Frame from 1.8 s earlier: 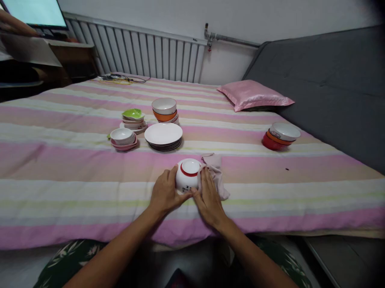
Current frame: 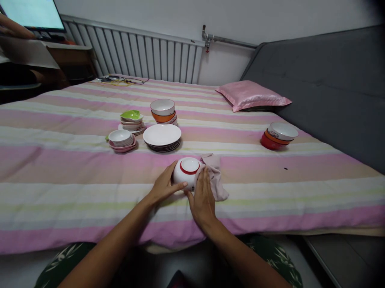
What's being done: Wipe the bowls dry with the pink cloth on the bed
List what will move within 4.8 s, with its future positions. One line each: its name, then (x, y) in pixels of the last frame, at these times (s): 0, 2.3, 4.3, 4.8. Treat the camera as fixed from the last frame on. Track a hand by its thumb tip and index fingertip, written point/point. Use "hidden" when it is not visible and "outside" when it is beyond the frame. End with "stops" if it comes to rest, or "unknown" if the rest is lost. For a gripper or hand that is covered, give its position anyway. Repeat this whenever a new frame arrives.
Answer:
right hand: (189, 186)/(203, 169) (194, 195)/(204, 171) unknown

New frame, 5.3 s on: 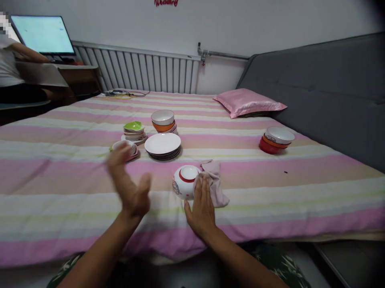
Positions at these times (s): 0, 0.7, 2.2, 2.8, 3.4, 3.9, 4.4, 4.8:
white bowl with red base: (187, 182) (186, 179) (188, 174) stops
pink cloth: (214, 182) (212, 182) (206, 183) (199, 183) (194, 188) (195, 193) (191, 203) (189, 202)
left hand: (161, 171)/(146, 151) (185, 198)/(178, 169) (182, 200)/(177, 174) (179, 188)/(177, 187) (165, 176)/(165, 177) (167, 174)/(164, 175) (168, 179)/(165, 182) (169, 177)/(166, 178)
right hand: (189, 200)/(199, 177) (195, 192)/(198, 173) (188, 203)/(176, 195) (201, 192)/(199, 191) (198, 192)/(192, 192) (207, 184)/(206, 186) (215, 182)/(221, 184) (210, 177)/(212, 176)

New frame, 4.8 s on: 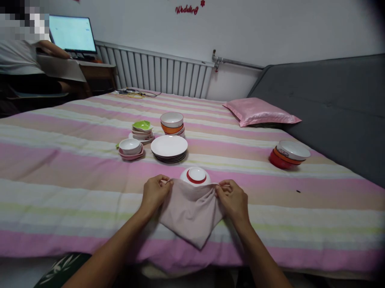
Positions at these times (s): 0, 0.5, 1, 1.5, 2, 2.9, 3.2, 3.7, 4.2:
pink cloth: (192, 211) (195, 210) (196, 206) (197, 204) (197, 202) (204, 201) (205, 201) (192, 203) (193, 201)
left hand: (174, 182)/(171, 182) (176, 180)/(173, 181) (188, 196)/(180, 178) (190, 197)/(183, 178) (188, 199)/(186, 178) (194, 206)/(203, 188) (196, 212)/(209, 192) (174, 179)/(173, 173) (184, 184)/(186, 178)
right hand: (217, 186)/(219, 186) (217, 189)/(213, 185) (213, 183)/(214, 175) (197, 192)/(207, 175) (194, 196)/(207, 177) (197, 197)/(206, 179) (197, 198)/(206, 179) (192, 192)/(209, 174) (198, 176)/(202, 171)

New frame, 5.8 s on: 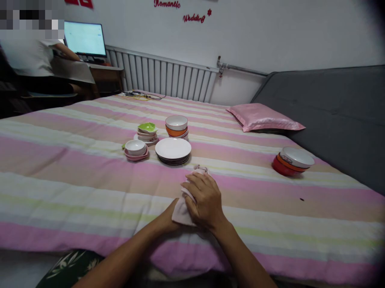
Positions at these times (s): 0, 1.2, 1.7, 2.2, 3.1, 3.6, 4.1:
white bowl with red base: (195, 198) (198, 198) (193, 195) (193, 193) (191, 190) (189, 192) (189, 197)
pink cloth: (189, 203) (206, 221) (202, 194) (201, 187) (198, 198) stops
left hand: (197, 218)/(197, 210) (199, 220)/(199, 220) (191, 208)/(185, 208) unknown
right hand: (186, 193)/(180, 184) (206, 179)/(202, 175) (182, 201)/(176, 183) (183, 199)/(168, 188) (205, 182)/(203, 172) (206, 187)/(207, 174) (216, 177)/(211, 173)

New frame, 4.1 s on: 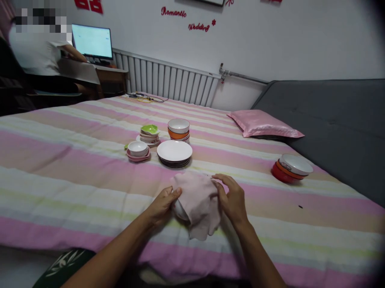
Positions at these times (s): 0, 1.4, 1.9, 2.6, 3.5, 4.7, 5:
white bowl with red base: (191, 199) (191, 200) (188, 197) (187, 191) (185, 194) (185, 192) (186, 190)
pink cloth: (199, 202) (206, 216) (206, 211) (210, 206) (207, 205) (205, 201) (207, 206)
right hand: (218, 181)/(212, 177) (208, 182)/(197, 180) (192, 184)/(191, 183) (207, 180)/(199, 184) (183, 188)/(185, 179) (184, 186)/(187, 179) (189, 184)/(190, 175)

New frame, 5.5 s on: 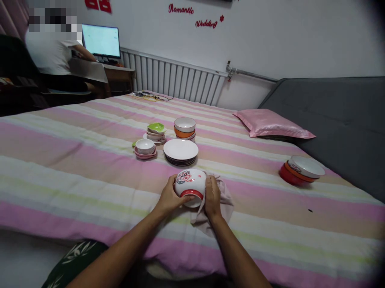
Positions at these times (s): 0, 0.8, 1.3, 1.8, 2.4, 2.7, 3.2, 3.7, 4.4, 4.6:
white bowl with red base: (191, 187) (192, 190) (194, 193) (191, 190) (192, 192) (193, 189) (190, 185) (190, 186) (186, 176) (185, 177)
pink cloth: (218, 203) (208, 197) (207, 200) (204, 206) (210, 204) (211, 205) (210, 202) (206, 204) (203, 193) (203, 195)
left hand: (193, 197)/(182, 177) (192, 205)/(189, 176) (193, 208)/(195, 177) (190, 203)/(190, 173) (193, 205)/(188, 176) (192, 202)/(188, 179) (191, 193)/(183, 177) (188, 189)/(185, 179) (173, 175)/(183, 176) (172, 175)/(184, 177)
right hand: (208, 178)/(202, 181) (190, 185)/(193, 175) (206, 176)/(199, 180) (197, 185)/(193, 177) (192, 185)/(194, 178) (200, 181)/(200, 178) (202, 179)/(202, 174) (201, 189)/(201, 170) (183, 188)/(193, 176) (179, 191)/(189, 178)

